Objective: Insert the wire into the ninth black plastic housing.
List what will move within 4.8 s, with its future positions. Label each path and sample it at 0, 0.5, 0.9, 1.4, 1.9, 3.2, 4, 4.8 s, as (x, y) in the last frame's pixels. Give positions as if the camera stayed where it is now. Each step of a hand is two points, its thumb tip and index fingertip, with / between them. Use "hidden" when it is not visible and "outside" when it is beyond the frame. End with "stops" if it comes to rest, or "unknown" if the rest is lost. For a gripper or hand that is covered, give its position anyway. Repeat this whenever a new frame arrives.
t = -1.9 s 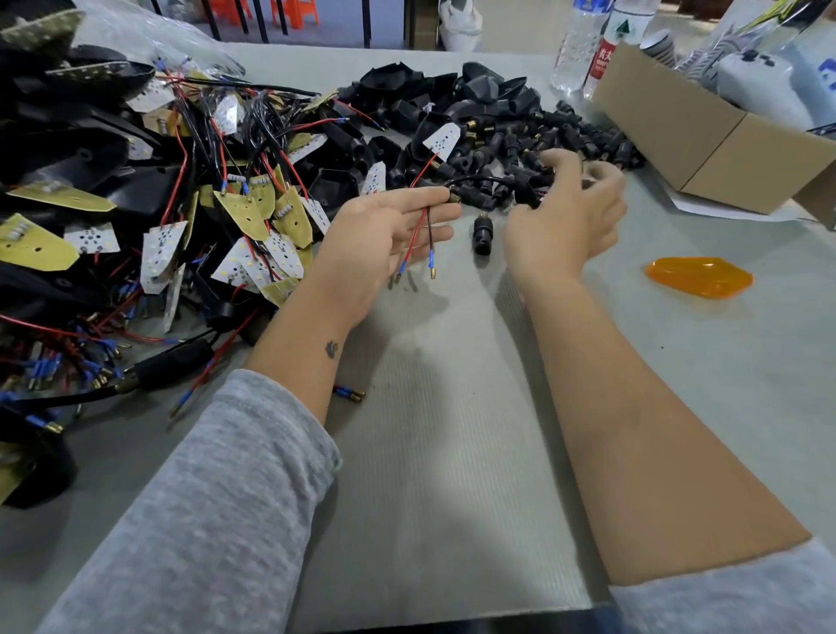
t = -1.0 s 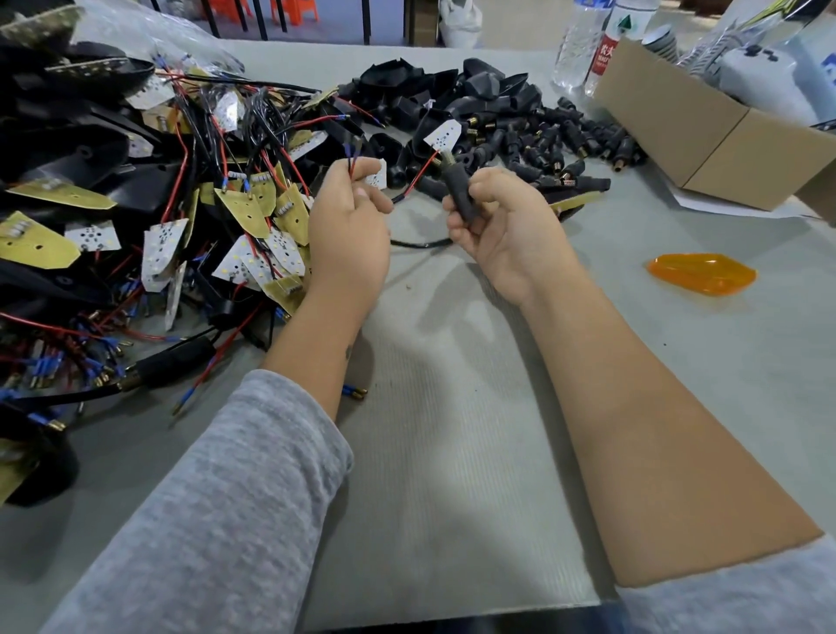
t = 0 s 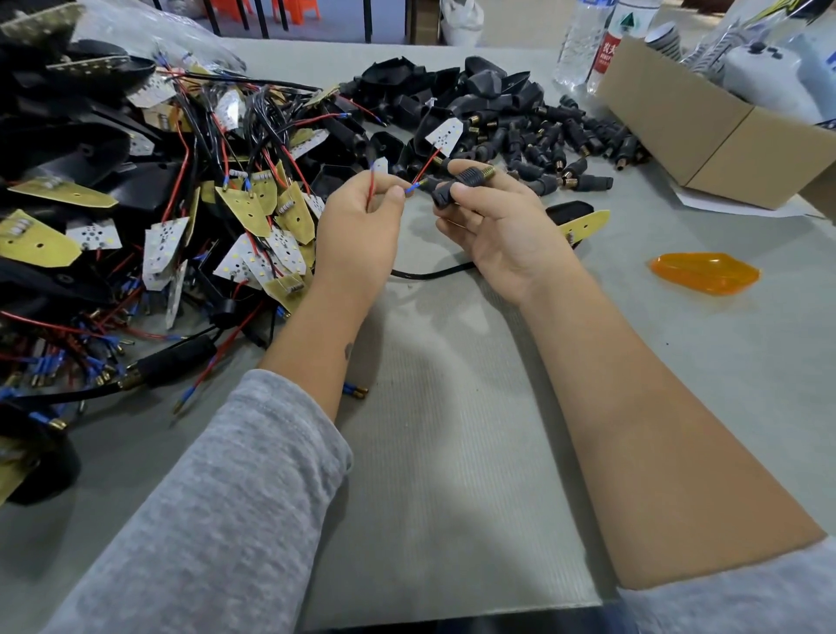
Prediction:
black cable with red and black leads and LED board: (425, 276) (425, 275) (426, 275) (429, 277) (429, 268) (426, 260) (428, 252) (426, 251)
black rubber stalk with threaded brass tip: (461, 184) (463, 175) (459, 175) (447, 183) (440, 186) (444, 189) (443, 179) (439, 192)
left hand: (392, 188)/(413, 196) (408, 185)/(412, 200) (403, 180)/(401, 197) (410, 188)/(411, 208) (402, 200)/(403, 182) (411, 193)/(403, 189) (407, 194)/(401, 177) (355, 140)/(382, 159)
right hand: (449, 197)/(447, 172) (456, 180)/(456, 161) (449, 184)/(451, 160) (438, 190)/(438, 171) (441, 190)/(433, 173) (470, 166)/(436, 177) (465, 157)/(452, 164) (470, 171)/(438, 180)

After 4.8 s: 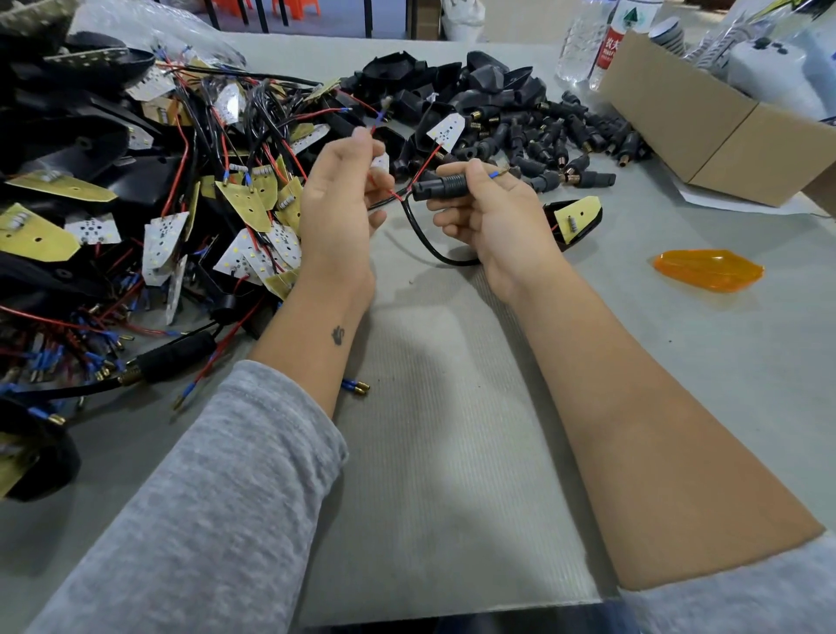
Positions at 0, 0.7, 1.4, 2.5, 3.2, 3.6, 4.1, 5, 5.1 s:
black rubber stalk with threaded brass tip: (441, 188) (460, 175) (456, 176) (450, 179) (447, 184) (456, 181) (454, 179) (442, 187) (442, 187)
left hand: (357, 135)/(384, 154) (379, 189)/(379, 201) (403, 180)/(403, 200) (415, 179)/(416, 180) (396, 170)/(404, 194) (419, 180)/(421, 193) (396, 174)/(404, 185) (413, 186)/(421, 181) (414, 186)/(423, 183)
right hand: (473, 167)/(440, 176) (494, 157)/(456, 161) (487, 155)/(451, 164) (484, 150)/(443, 166) (479, 154)/(443, 171) (485, 155)/(453, 169) (480, 152)/(448, 167) (444, 175)/(444, 176) (445, 177)/(446, 176)

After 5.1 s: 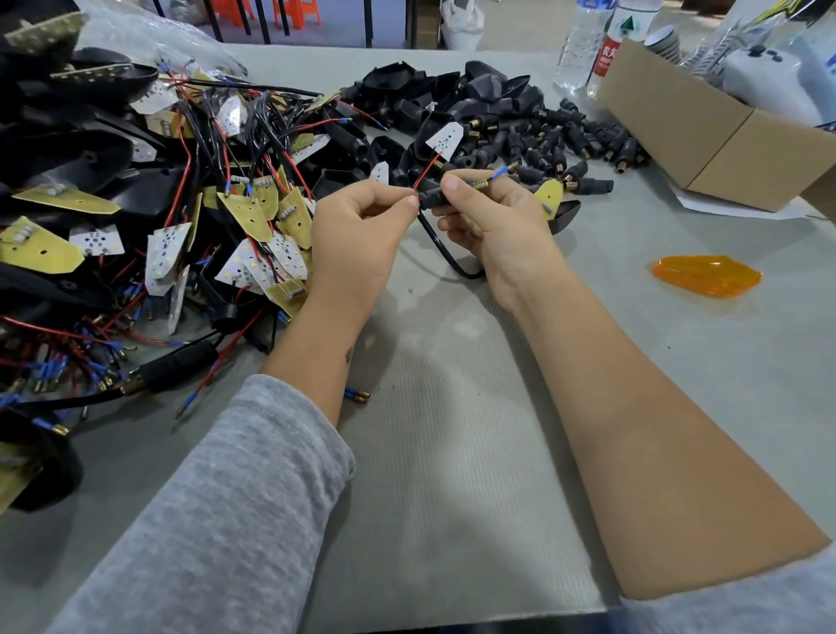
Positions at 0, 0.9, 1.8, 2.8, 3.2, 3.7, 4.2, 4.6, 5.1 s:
black cable with red and black leads and LED board: (443, 252) (439, 250) (440, 255) (448, 254) (442, 277) (443, 279) (441, 283) (449, 274) (452, 265)
black rubber stalk with threaded brass tip: (440, 196) (438, 192) (450, 183) (467, 159) (470, 175) (467, 186) (455, 187) (466, 184) (445, 192)
left hand: (413, 195)/(422, 192) (411, 191)/(421, 191) (431, 205)/(424, 194) (437, 201)/(449, 196) (433, 200)/(450, 192) (441, 201)/(455, 191) (436, 201)/(442, 209) (444, 218)/(450, 237) (443, 230)/(438, 237)
right hand: (443, 186)/(444, 185) (440, 183)/(447, 180) (453, 173)/(463, 173) (488, 140)/(472, 145) (485, 145)/(473, 157) (476, 148)/(469, 176) (464, 160)/(448, 168) (474, 158)/(461, 168) (446, 170)/(444, 174)

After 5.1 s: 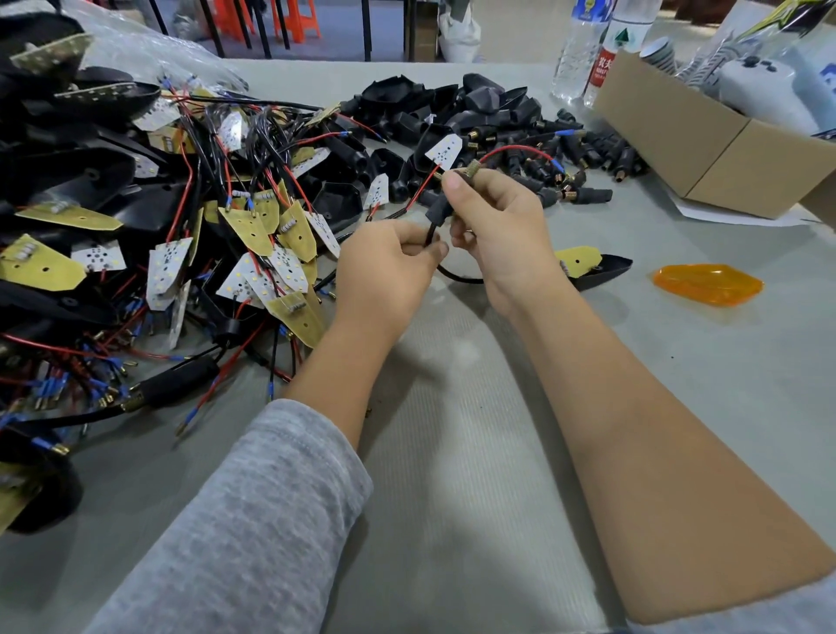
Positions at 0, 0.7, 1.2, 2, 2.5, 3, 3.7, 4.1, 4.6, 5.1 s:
black cable with red and black leads and LED board: (452, 276) (451, 271) (385, 215) (405, 201) (484, 278) (460, 323) (406, 332) (382, 330) (372, 334) (362, 333)
black plastic lamp housing: (598, 271) (598, 271) (587, 290) (597, 240) (556, 199) (486, 203) (500, 195) (486, 200) (503, 195) (509, 191)
black rubber stalk with threaded brass tip: (444, 204) (439, 202) (428, 232) (471, 202) (501, 246) (454, 245) (429, 228) (399, 212) (409, 213) (415, 227)
left hand: (443, 241)/(438, 248) (445, 235)/(412, 191) (394, 194)/(416, 205) (343, 172)/(391, 184) (489, 238)/(506, 258) (465, 255)/(463, 243) (416, 248)/(440, 250) (375, 230)/(403, 215) (376, 228)/(405, 218) (396, 242)/(414, 234)
right hand: (445, 182)/(443, 186) (425, 204)/(419, 201) (419, 243)/(408, 218) (495, 223)/(480, 192) (514, 228)/(502, 201) (455, 228)/(455, 199) (450, 213)/(441, 201) (497, 199)/(493, 228) (525, 180)/(526, 177) (518, 189)/(507, 188)

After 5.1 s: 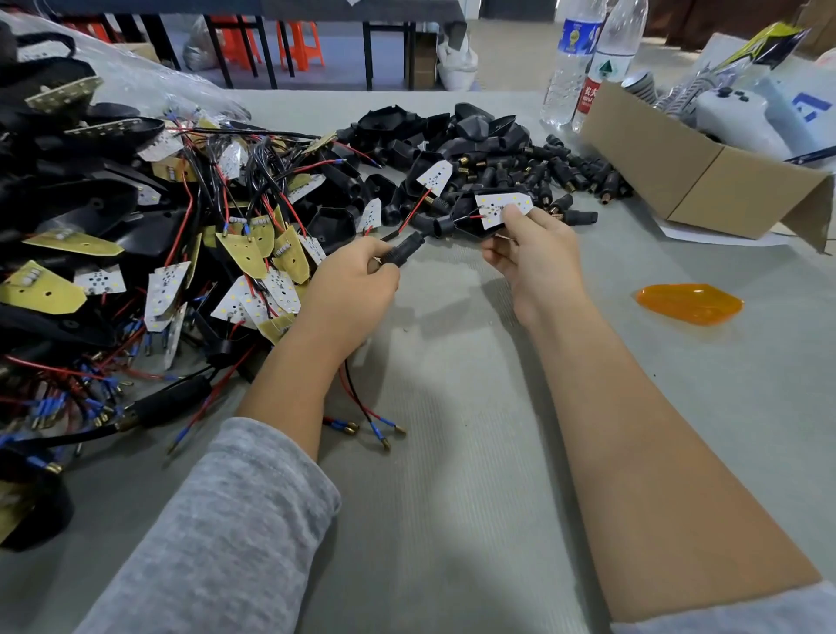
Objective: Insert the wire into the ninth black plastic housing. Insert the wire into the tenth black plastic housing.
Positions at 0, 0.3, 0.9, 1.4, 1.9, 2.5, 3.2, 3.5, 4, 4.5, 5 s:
black cable with red and black leads and LED board: (353, 353) (371, 267) (393, 272) (400, 262) (400, 255) (398, 264) (42, 173) outside outside hidden hidden
black plastic lamp housing: (490, 217) (492, 219) (510, 226) (510, 228) (510, 219) (535, 219) (325, 103) outside outside stops
black rubber stalk with threaded brass tip: (404, 250) (407, 245) (430, 256) (439, 249) (434, 242) (466, 231) (218, 135) outside outside outside hidden
black cable with red and black leads and LED board: (370, 214) (370, 214) (370, 214) (370, 214) (370, 214) (370, 214) hidden hidden hidden hidden (404, 214)
left hand: (386, 265)/(404, 257) (391, 254)/(407, 246) (397, 263)/(410, 275) (412, 250)/(418, 267) (397, 251)/(407, 260) (368, 290)/(392, 274) outside/(28, 203) outside outside (362, 225)/(379, 226) (358, 269)/(384, 240)
right hand: (503, 214)/(492, 212) (506, 215)/(501, 205) (519, 201)/(511, 199) (518, 204)/(509, 204) (511, 203)/(506, 196) (542, 207)/(543, 204) (291, 85)/(294, 100) outside (94, 22)/(65, 12) (454, 210)/(444, 209) (438, 239)/(427, 241)

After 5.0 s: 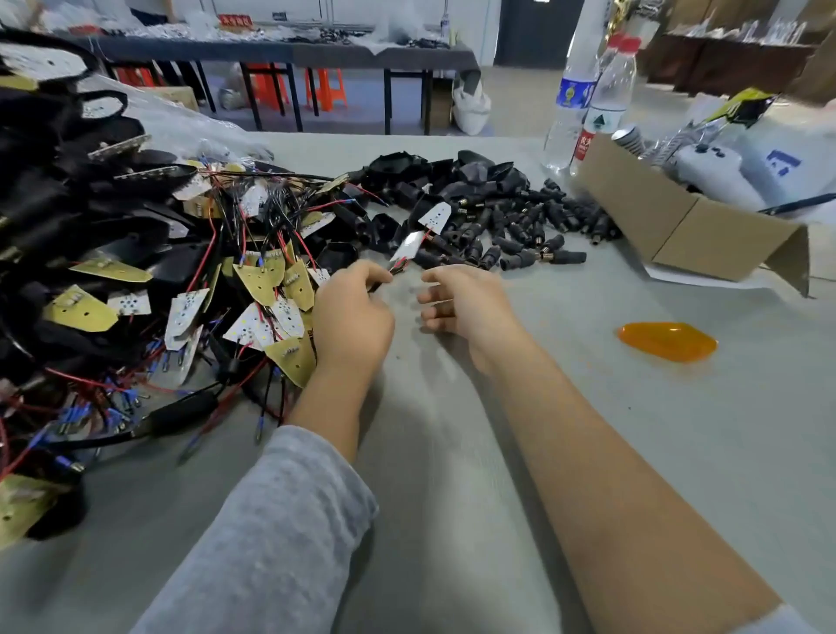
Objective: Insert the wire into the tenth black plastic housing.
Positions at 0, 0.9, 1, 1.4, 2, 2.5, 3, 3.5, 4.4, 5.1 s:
black cable with red and black leads and LED board: (402, 254) (453, 269) (452, 270) (445, 273) (475, 272) (503, 272) (372, 199) (347, 214) (422, 252) (486, 257)
black plastic lamp housing: hidden hidden hidden hidden hidden hidden hidden (386, 240) (434, 308) (400, 278)
left hand: (359, 301)/(384, 276) (425, 292)/(450, 265) (423, 292)/(450, 265) (427, 289)/(456, 254) (422, 289)/(436, 289) (410, 285)/(410, 309) (348, 253)/(366, 269) (344, 253)/(367, 261) (417, 277)/(432, 291) (432, 287)/(415, 267)
right hand: (432, 276)/(422, 278) (487, 245)/(474, 256) (480, 250)/(470, 262) (456, 253)/(443, 261) (535, 239)/(528, 246) (530, 246)/(524, 249) (406, 239)/(395, 204) (379, 245)/(391, 231) (428, 302)/(403, 289) (450, 266)/(455, 263)

